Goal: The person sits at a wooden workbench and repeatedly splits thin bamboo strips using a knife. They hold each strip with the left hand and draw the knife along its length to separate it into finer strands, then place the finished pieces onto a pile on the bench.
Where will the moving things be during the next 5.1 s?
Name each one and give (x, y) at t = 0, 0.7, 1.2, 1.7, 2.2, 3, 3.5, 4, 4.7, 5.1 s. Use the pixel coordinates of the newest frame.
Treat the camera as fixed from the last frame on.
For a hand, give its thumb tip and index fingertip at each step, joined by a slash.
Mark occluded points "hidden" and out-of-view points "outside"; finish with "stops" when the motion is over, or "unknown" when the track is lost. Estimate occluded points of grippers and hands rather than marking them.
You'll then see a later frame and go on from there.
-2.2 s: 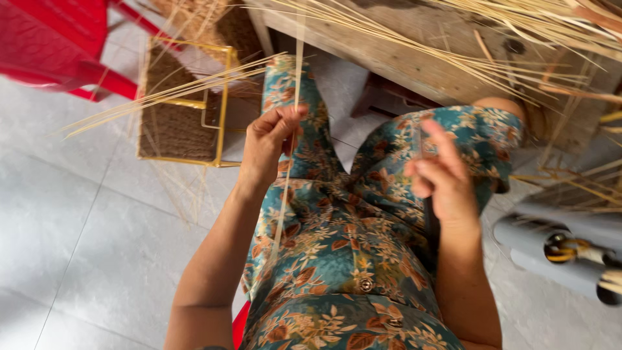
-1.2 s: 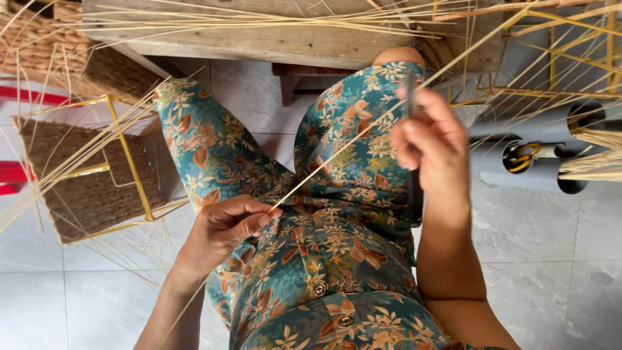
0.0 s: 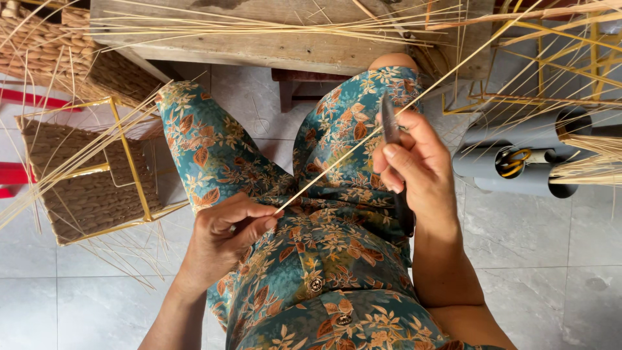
knife with black handle: (397, 163) (372, 167) (330, 226) (357, 183) (336, 187) (358, 180) (351, 172) (407, 133) (401, 132) (399, 129)
thin bamboo strip: (348, 154) (322, 154) (220, 170) (295, 158) (309, 169) (271, 168) (283, 187) (231, 60) hidden hidden
left hand: (273, 224)/(277, 213) (262, 216)/(268, 207) (196, 179)/(191, 176) (282, 200)/(280, 182) (290, 194)/(299, 183) (253, 196)/(261, 187) (275, 198)/(283, 188) (212, 71)/(222, 55) (267, 1)/outside outside
right hand: (389, 146)/(384, 119) (362, 150)/(355, 116) (316, 228)/(291, 181) (352, 171)/(338, 139) (325, 182)/(314, 154) (344, 166)/(337, 124) (339, 152)/(328, 136) (419, 103)/(414, 80) (409, 107)/(402, 88) (408, 104)/(399, 87)

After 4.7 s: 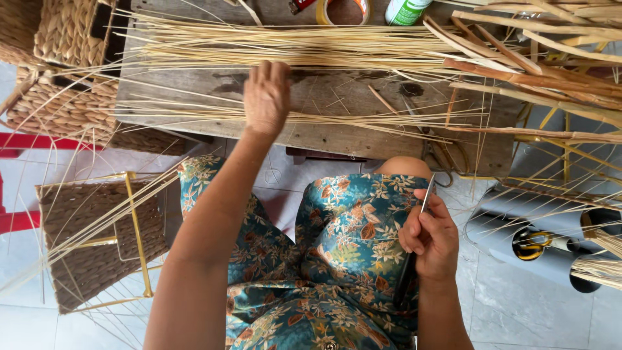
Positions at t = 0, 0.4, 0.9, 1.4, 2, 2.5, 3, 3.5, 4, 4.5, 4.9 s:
knife with black handle: (415, 240) (413, 235) (412, 235) (414, 237) (405, 248) (352, 287) (377, 289) (464, 276) (339, 300) (421, 274) (411, 302)
thin bamboo strip: hidden hidden hidden hidden (227, 175) (317, 267) (314, 284) (277, 291) (313, 275) (285, 301) (277, 284)
left hand: (287, 78)/(284, 72) (269, 69)/(262, 63) (262, 58)/(264, 53) (275, 43)/(264, 49) (216, 184)/(217, 179) (241, 323)/(245, 313) (270, 319)/(280, 308) (231, 328)/(241, 317) (269, 312)/(276, 304) (246, 330)/(252, 319) (242, 318)/(252, 308)
right hand: (425, 215)/(419, 193) (424, 211)/(416, 190) (423, 208)/(415, 188) (424, 207)/(416, 187) (406, 219)/(402, 199) (336, 277)/(331, 241) (367, 266)/(360, 249) (479, 242)/(483, 220) (324, 288)/(315, 269) (421, 245)/(417, 223) (406, 274)/(401, 238)

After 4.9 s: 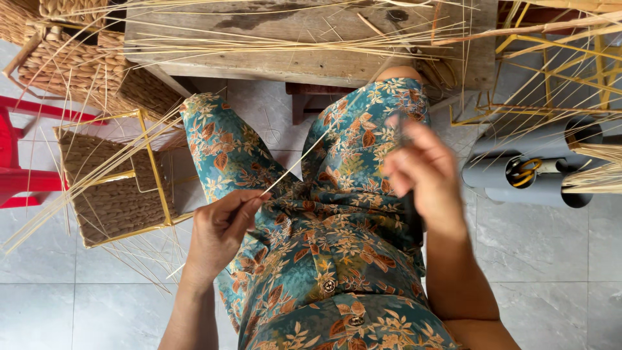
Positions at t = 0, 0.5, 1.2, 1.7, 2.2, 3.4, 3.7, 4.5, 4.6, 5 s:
knife with black handle: (408, 180) (378, 177) (362, 199) (414, 167) (374, 210) (343, 192) (366, 177) (406, 154) stops
thin bamboo strip: (287, 173) (309, 174) (304, 169) (290, 185) hidden (322, 168) (322, 165) (83, 191) (72, 191) (82, 178)
right hand: (401, 154)/(395, 123) (367, 159)/(357, 137) (354, 182)/(345, 144) (413, 142)/(405, 114) (362, 196)/(339, 167) (336, 182)/(324, 155) (352, 163)/(344, 142) (403, 128)/(400, 112) (402, 127)/(399, 113) (398, 126)/(396, 113)

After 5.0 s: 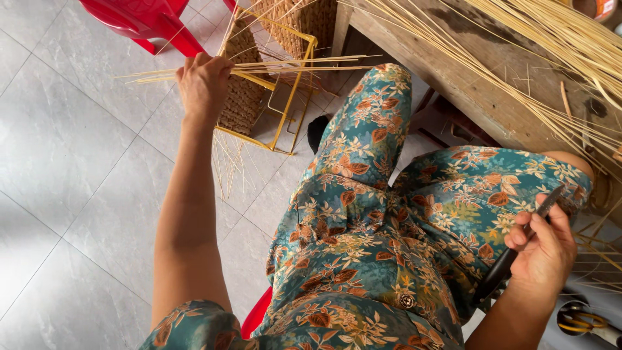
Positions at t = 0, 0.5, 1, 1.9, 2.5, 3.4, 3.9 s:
knife with black handle: (521, 241) (521, 228) (446, 188) (434, 184) (436, 185) (457, 210) (436, 217)
thin bamboo strip: hidden hidden hidden hidden (480, 35) (415, 177) (440, 184)
left hand: (228, 69)/(231, 64) (262, 80)/(259, 57) (380, 54)/(388, 40) (469, 38)/(469, 36) (470, 34)/(467, 36) (330, 190)/(334, 191) (394, 201)/(401, 194)
right hand: (538, 215)/(543, 203) (536, 200)/(546, 180) (444, 163)/(440, 148) (429, 157)/(421, 151) (433, 158)/(432, 145) (458, 189)/(456, 165) (431, 203)/(431, 183)

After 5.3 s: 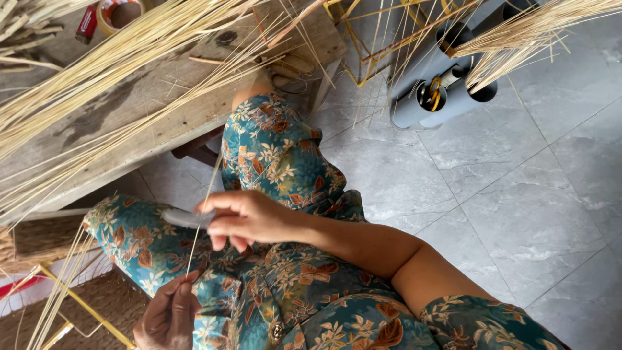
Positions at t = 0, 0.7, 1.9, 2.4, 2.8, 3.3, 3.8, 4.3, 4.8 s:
knife with black handle: (228, 227) (294, 154) (262, 242) (211, 255) (218, 246) (236, 220) (265, 174) (256, 191) (286, 150)
thin bamboo strip: (191, 255) (148, 283) hidden (76, 326) (169, 259) (186, 259) (193, 261) (203, 244) (190, 244)
left hand: (188, 287)/(191, 275) (153, 317)/(156, 305) outside (120, 289)/(120, 275) (156, 295)/(147, 282) (177, 299)/(180, 285) (170, 332)/(172, 318) (187, 287)/(195, 268) (180, 275)/(192, 265)
right hand: (210, 226)/(199, 219) (275, 138)/(263, 120) (243, 234)/(221, 233) (189, 255)/(161, 227) (196, 245)/(178, 234) (214, 218)/(197, 203) (245, 162)/(234, 149) (239, 182)/(224, 168) (270, 131)/(259, 103)

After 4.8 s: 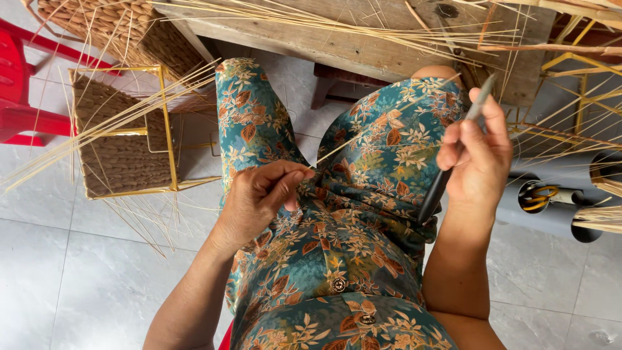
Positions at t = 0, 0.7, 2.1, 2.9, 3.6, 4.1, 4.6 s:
knife with black handle: (457, 148) (393, 174) (351, 169) (346, 163) (341, 155) (342, 158) (347, 164)
thin bamboo strip: (326, 157) (329, 157) (434, 43) hidden hidden hidden hidden
left hand: (300, 175)/(310, 175) (299, 175)/(313, 183) (423, 47)/(436, 38) (384, 66)/(393, 30) outside outside outside
right hand: (464, 122)/(474, 91) (384, 157)/(390, 119) (339, 138)/(336, 137) (334, 141)/(324, 133) (330, 136)/(321, 132) (329, 135)/(320, 132) (335, 137)/(326, 131)

